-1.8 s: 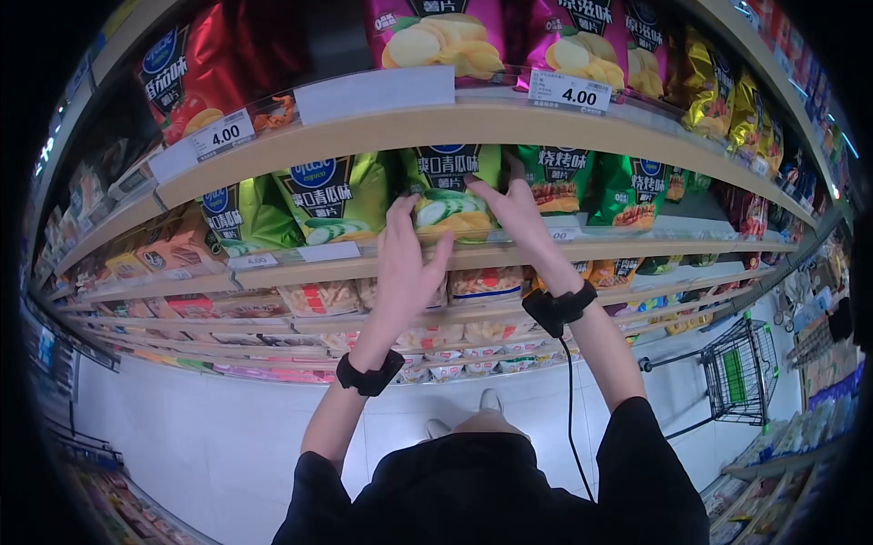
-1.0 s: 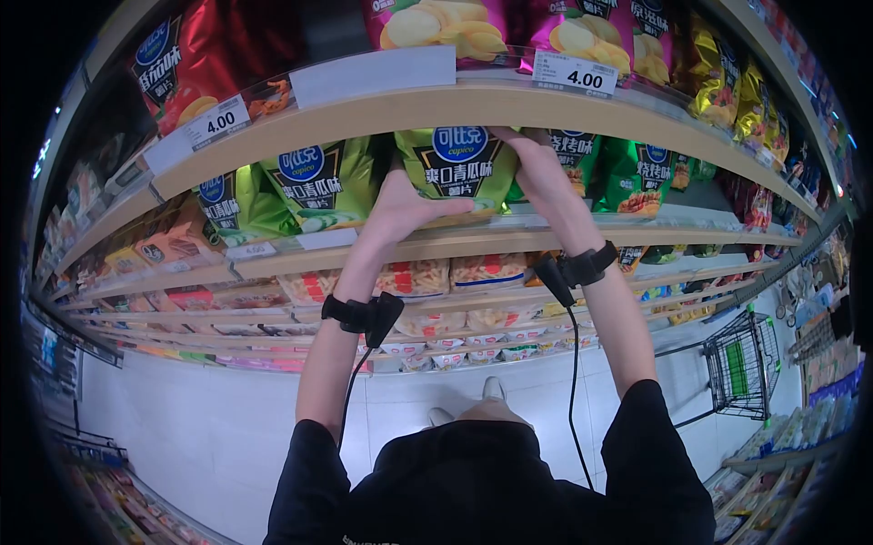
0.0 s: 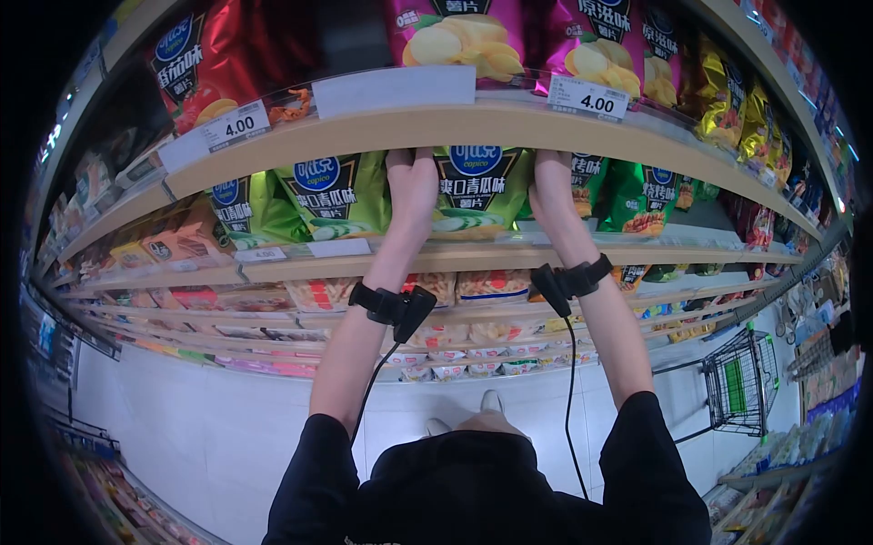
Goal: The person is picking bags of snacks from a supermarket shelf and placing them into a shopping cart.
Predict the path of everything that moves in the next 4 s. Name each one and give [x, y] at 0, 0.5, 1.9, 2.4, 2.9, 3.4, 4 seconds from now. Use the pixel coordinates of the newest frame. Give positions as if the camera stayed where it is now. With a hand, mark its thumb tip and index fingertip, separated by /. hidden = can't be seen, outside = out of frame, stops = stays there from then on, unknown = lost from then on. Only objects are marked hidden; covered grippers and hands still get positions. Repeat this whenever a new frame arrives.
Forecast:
light green cucumber chip bag: [477, 185] [482, 183] [451, 186] [454, 177] [456, 179] [459, 177] [454, 183]
left hand: [424, 129]/[419, 123] [449, 155]/[417, 131] [372, 215]/[306, 184] [464, 237]/[453, 210] [457, 209]/[463, 166] [450, 212]/[436, 164] [525, 254]/[537, 209]
right hand: [535, 127]/[536, 116] [528, 140]/[519, 136] [465, 216]/[494, 155] [468, 202]/[503, 153] [475, 205]/[474, 142] [474, 203]/[479, 143] [582, 209]/[610, 170]

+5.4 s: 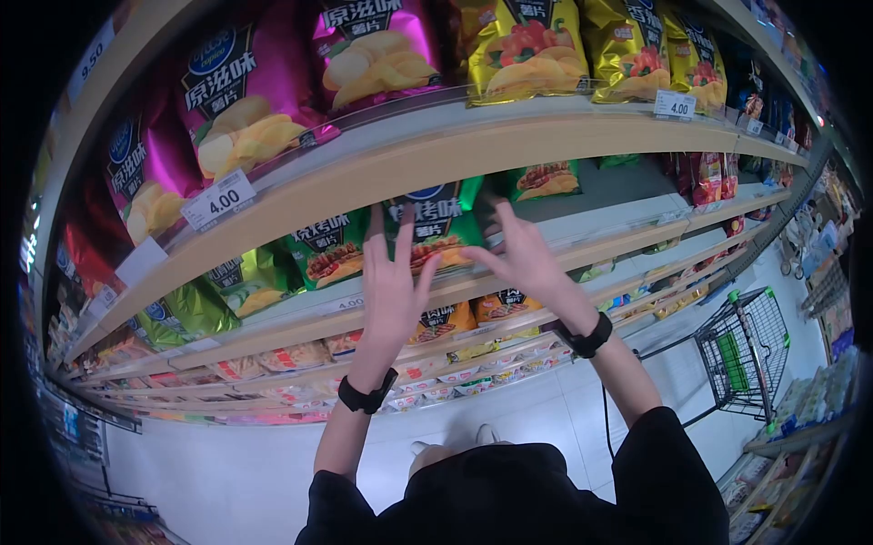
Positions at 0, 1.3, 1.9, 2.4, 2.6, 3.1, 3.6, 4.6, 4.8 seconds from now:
left hand: [437, 256]/[409, 205] [363, 272]/[326, 211] [419, 254]/[394, 188] [430, 240]/[399, 178] [433, 264]/[403, 206] [441, 242]/[441, 195] [439, 244]/[436, 193] [444, 243]/[437, 198] [438, 246]/[436, 205]
right hand: [466, 254]/[487, 200] [433, 254]/[399, 200] [419, 248]/[394, 196] [444, 237]/[439, 181] [467, 252]/[475, 204] [466, 121]/[455, 122] [467, 102]/[459, 102] [505, 103]/[488, 102] [468, 150]/[465, 145]

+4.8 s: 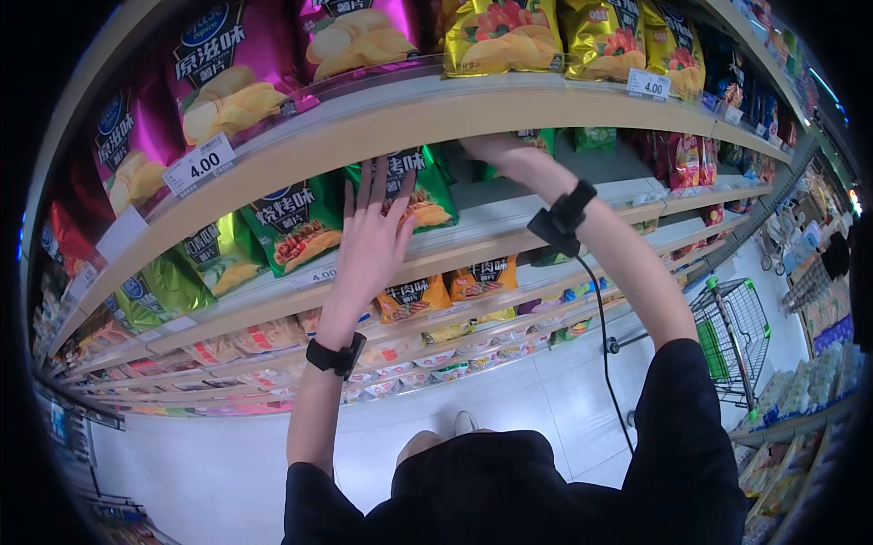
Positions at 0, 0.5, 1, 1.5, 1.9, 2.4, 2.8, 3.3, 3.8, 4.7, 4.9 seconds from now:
left hand: [412, 215]/[410, 175] [410, 236]/[407, 191] [285, 317]/[257, 292] [261, 317]/[241, 297] stops
right hand: [443, 124]/[441, 122] [440, 235]/[460, 197] [446, 229]/[452, 206] [480, 232]/[485, 222] [483, 230]/[488, 217] [485, 232]/[489, 220] [486, 230]/[490, 219] [487, 229]/[491, 216] [481, 229]/[485, 220] stops

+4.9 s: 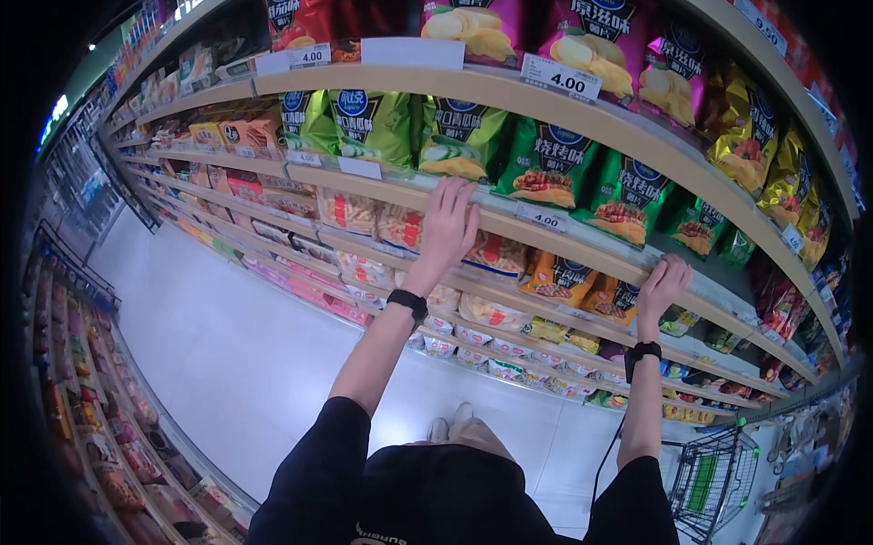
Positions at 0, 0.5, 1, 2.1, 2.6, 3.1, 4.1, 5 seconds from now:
left hand: [474, 209]/[473, 186] [474, 208]/[474, 186] [476, 211]/[476, 189] [483, 208]/[476, 184] [620, 288]/[639, 261] [651, 285]/[660, 258] [654, 279]/[660, 259] [648, 277]/[655, 258]
right hand: [663, 262]/[665, 257] [662, 262]/[665, 258] [661, 262]/[664, 259] [657, 268]/[666, 259] [683, 293]/[697, 268] [742, 315]/[753, 303] [738, 315]/[745, 307] [738, 313]/[745, 307]

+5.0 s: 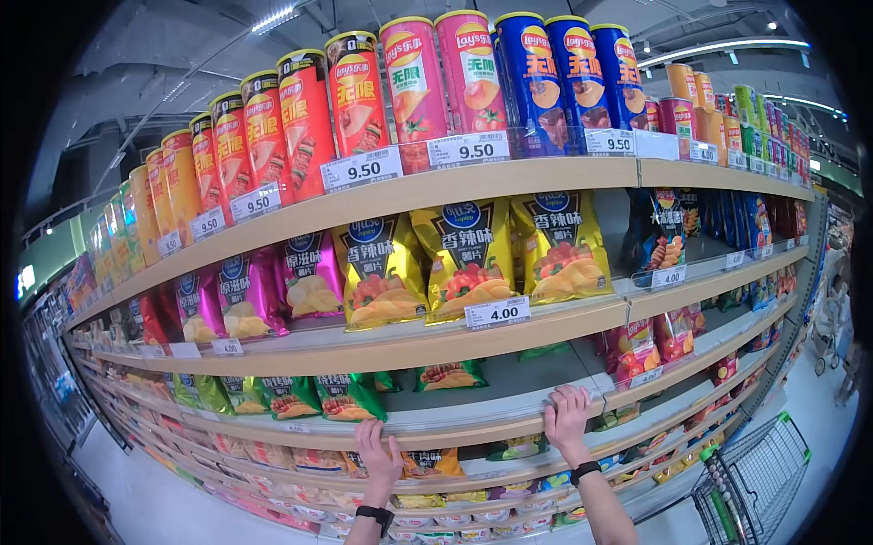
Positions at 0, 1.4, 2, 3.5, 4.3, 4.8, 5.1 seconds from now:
wire shopping cart with green trim: [753, 481] [753, 481] [753, 481] [739, 494] [727, 503] [714, 506] [706, 517]
left hand: [391, 440]/[379, 424] [390, 438]/[379, 422] [390, 436]/[379, 421] [390, 435]/[379, 420] [394, 440]/[380, 421] outside outside
right hand: [547, 407]/[553, 396] [547, 406]/[553, 394] [547, 409]/[553, 393] [716, 511]/[729, 510] [688, 508]/[698, 511] [674, 514]/[685, 518] [663, 523]/[675, 525]

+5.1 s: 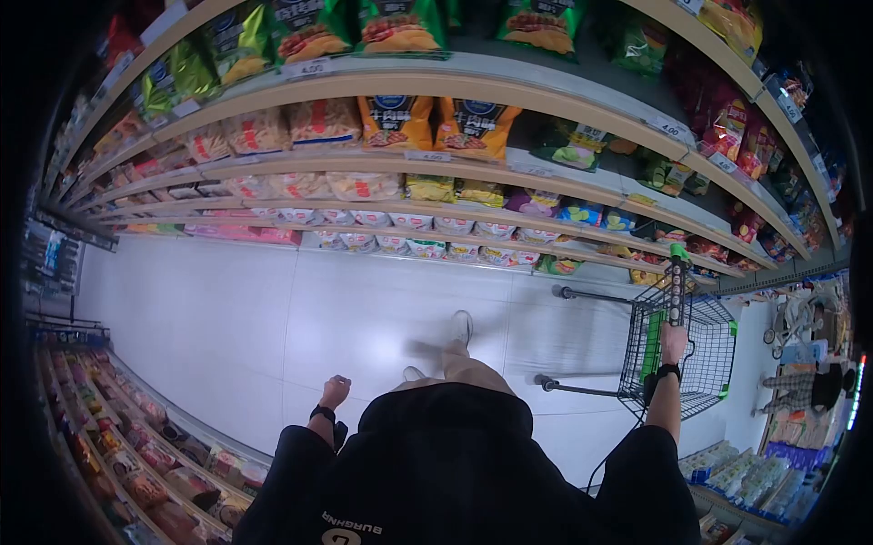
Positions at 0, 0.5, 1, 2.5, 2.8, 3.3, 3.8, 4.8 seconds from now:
wire shopping cart with green trim: [679, 349] [662, 375] [645, 390] [577, 383] [563, 378] [539, 364] [529, 349] [528, 322]
left hand: [349, 379]/[347, 383] [346, 399]/[343, 397] [345, 407]/[342, 406] [341, 394]/[339, 392] [350, 375]/[350, 375] [402, 373]/[387, 357] [380, 359]/[369, 347] [379, 360]/[375, 349]
right hand: [666, 323]/[670, 334] [640, 328]/[642, 345] [605, 351]/[615, 357] [451, 302]/[481, 310] [476, 361]/[485, 341] [445, 371]/[450, 351] [422, 362]/[425, 335] [427, 359]/[430, 342]

